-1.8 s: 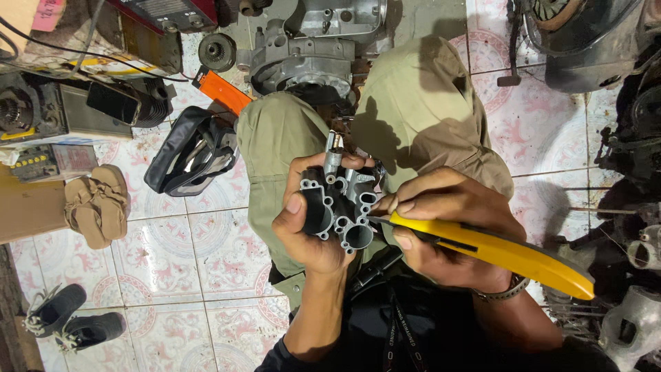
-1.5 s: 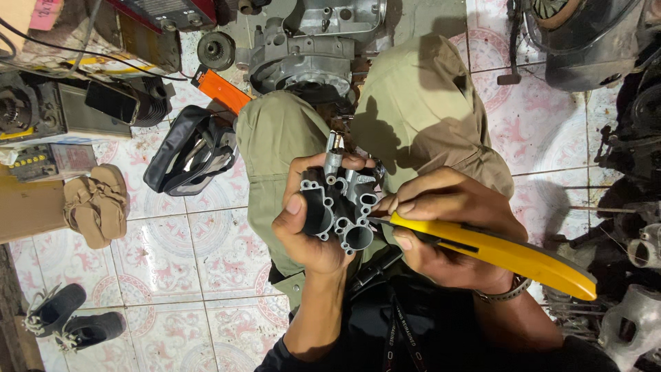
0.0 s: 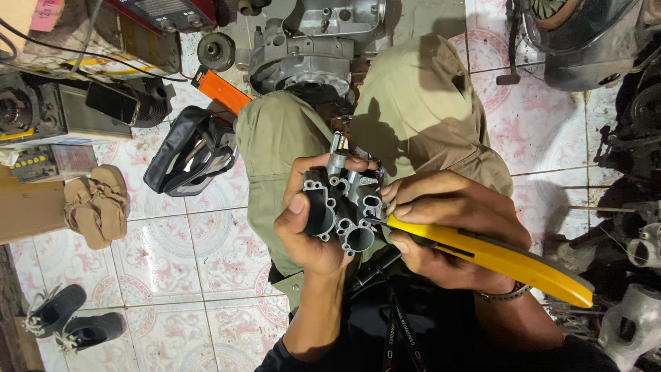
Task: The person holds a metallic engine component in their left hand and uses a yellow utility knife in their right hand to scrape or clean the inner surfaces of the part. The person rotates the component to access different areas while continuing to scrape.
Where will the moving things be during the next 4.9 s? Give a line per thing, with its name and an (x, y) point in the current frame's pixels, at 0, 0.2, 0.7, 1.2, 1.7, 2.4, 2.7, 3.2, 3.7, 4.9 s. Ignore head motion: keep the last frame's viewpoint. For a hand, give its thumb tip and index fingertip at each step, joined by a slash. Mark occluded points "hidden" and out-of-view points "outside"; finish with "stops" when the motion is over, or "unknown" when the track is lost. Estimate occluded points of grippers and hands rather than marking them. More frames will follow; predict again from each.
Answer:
yellow utility knife: (487, 254) (487, 254) (489, 252) (492, 255) (496, 259) (495, 262) (494, 256) (498, 261) (499, 265) (499, 266)
right hand: (392, 231)/(397, 215) (392, 232)/(397, 215) (396, 234)/(401, 215) (397, 236)/(402, 219) (398, 241)/(403, 223) (398, 235)/(403, 224) (401, 237)/(405, 217) (400, 239)/(406, 223) (401, 242)/(407, 225) (402, 244)/(407, 226)

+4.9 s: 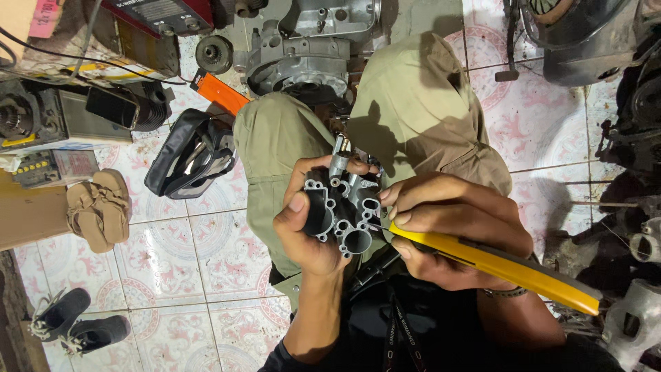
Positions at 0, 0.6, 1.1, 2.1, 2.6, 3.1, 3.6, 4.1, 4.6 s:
right hand: (396, 243)/(401, 225) (396, 240)/(401, 227) (395, 241)/(399, 227) (397, 231)/(400, 215) (396, 228)/(402, 213) (397, 231)/(413, 213) (403, 233)/(410, 212) stops

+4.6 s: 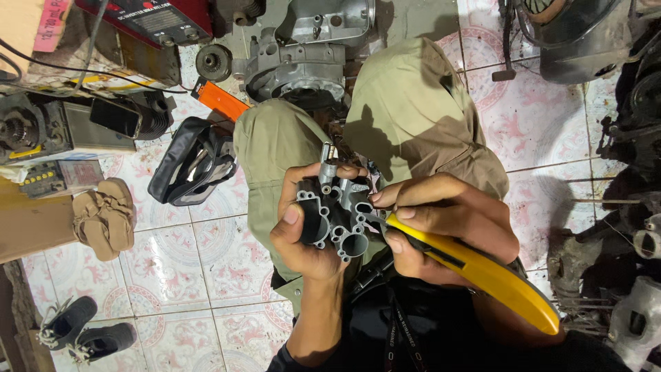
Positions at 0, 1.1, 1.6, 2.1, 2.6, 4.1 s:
left hand: (297, 211)/(324, 171) (292, 213)/(322, 172) (290, 213)/(321, 174) (292, 213)/(321, 175) (294, 212)/(323, 174) (291, 224)/(316, 182)
right hand: (392, 238)/(397, 216) (386, 255)/(391, 218) (393, 241)/(397, 215) (388, 251)/(391, 220) (387, 246)/(393, 220) (396, 249)/(401, 223)

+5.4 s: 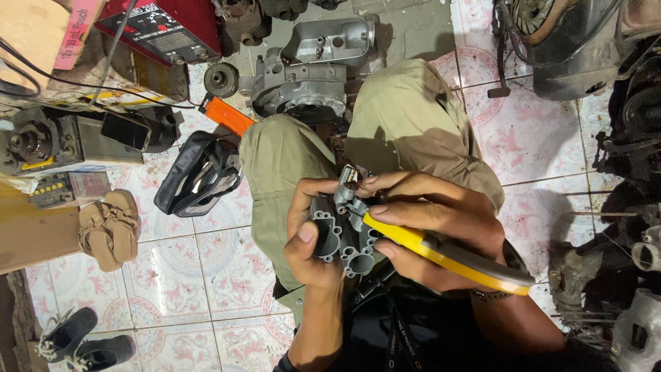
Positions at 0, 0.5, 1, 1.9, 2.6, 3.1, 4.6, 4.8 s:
yellow utility knife: (440, 253) (434, 253) (435, 247) (435, 260) (431, 262) (427, 265) (465, 262) (470, 253)
left hand: (314, 230)/(338, 190) (316, 231)/(342, 192) (316, 230)/(342, 191) (327, 231)/(347, 190) (324, 233)/(343, 192) (340, 238)/(339, 193) (361, 249)/(345, 198) (349, 246)/(346, 198)
right hand: (373, 240)/(375, 212) (381, 241)/(373, 211) (383, 235)/(380, 203) (383, 241)/(376, 212) (381, 240)/(376, 216) (377, 239)/(377, 212) (411, 251)/(404, 207) (413, 246)/(406, 203)

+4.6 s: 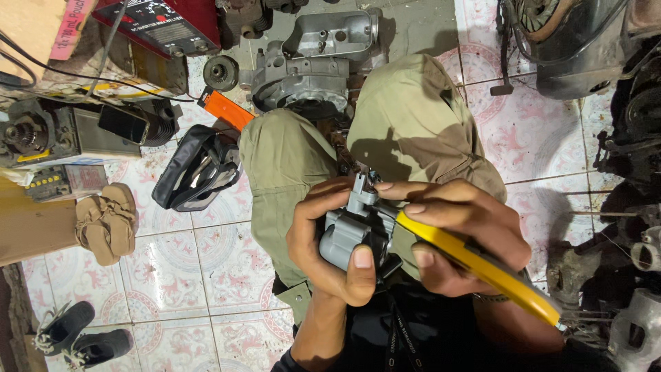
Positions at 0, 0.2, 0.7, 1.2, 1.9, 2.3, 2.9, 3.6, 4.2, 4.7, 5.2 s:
yellow utility knife: (473, 262) (478, 253) (461, 255) (459, 250) (457, 252) (460, 245) (463, 245) (461, 247) (464, 248) (467, 246) (487, 243)
left hand: (366, 248)/(349, 195) (355, 245)/(350, 195) (327, 225)/(363, 188) (323, 217)/(363, 189) (317, 209)/(360, 189) (315, 204)/(361, 187) (313, 204)/(362, 184) (314, 202)/(360, 185) (313, 203)/(364, 184) (316, 204)/(368, 183) (318, 213)/(372, 182)
right hand: (417, 251)/(410, 206) (420, 245)/(412, 201) (408, 240)/(397, 204) (408, 237)/(396, 200) (407, 238)/(396, 203) (411, 233)/(398, 195) (412, 230)/(397, 198) (407, 239)/(398, 202) (412, 235)/(399, 198) (411, 236)/(400, 203) (419, 221)/(429, 195)

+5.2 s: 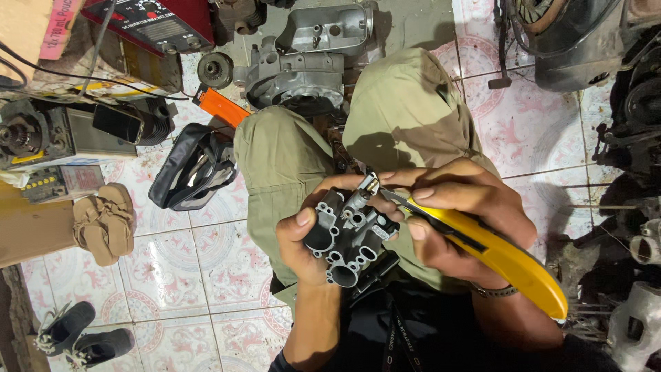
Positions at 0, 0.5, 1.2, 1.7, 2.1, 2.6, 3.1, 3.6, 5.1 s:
metal carburetor body: (348, 230) (352, 235) (352, 238) (354, 238) (359, 238) (359, 239) (355, 239) (354, 238) (362, 238)
yellow utility knife: (481, 244) (480, 253) (476, 268) (478, 273) (487, 265) (491, 263) (491, 264) (487, 266) (497, 267)
left hand: (311, 214)/(366, 181) (318, 227)/(364, 187) (318, 231)/(359, 194) (319, 232)/(362, 193) (326, 233)/(365, 194) (327, 231)/(365, 193) (322, 228)/(367, 193) (320, 226)/(367, 191) (339, 237)/(370, 196)
right hand: (413, 221)/(422, 195) (404, 216)/(413, 200) (406, 229)/(408, 212) (410, 229)/(410, 217) (408, 224)/(414, 207) (411, 223)/(417, 206) (411, 228)/(412, 210) (401, 220)/(410, 209) (410, 219)/(415, 197)

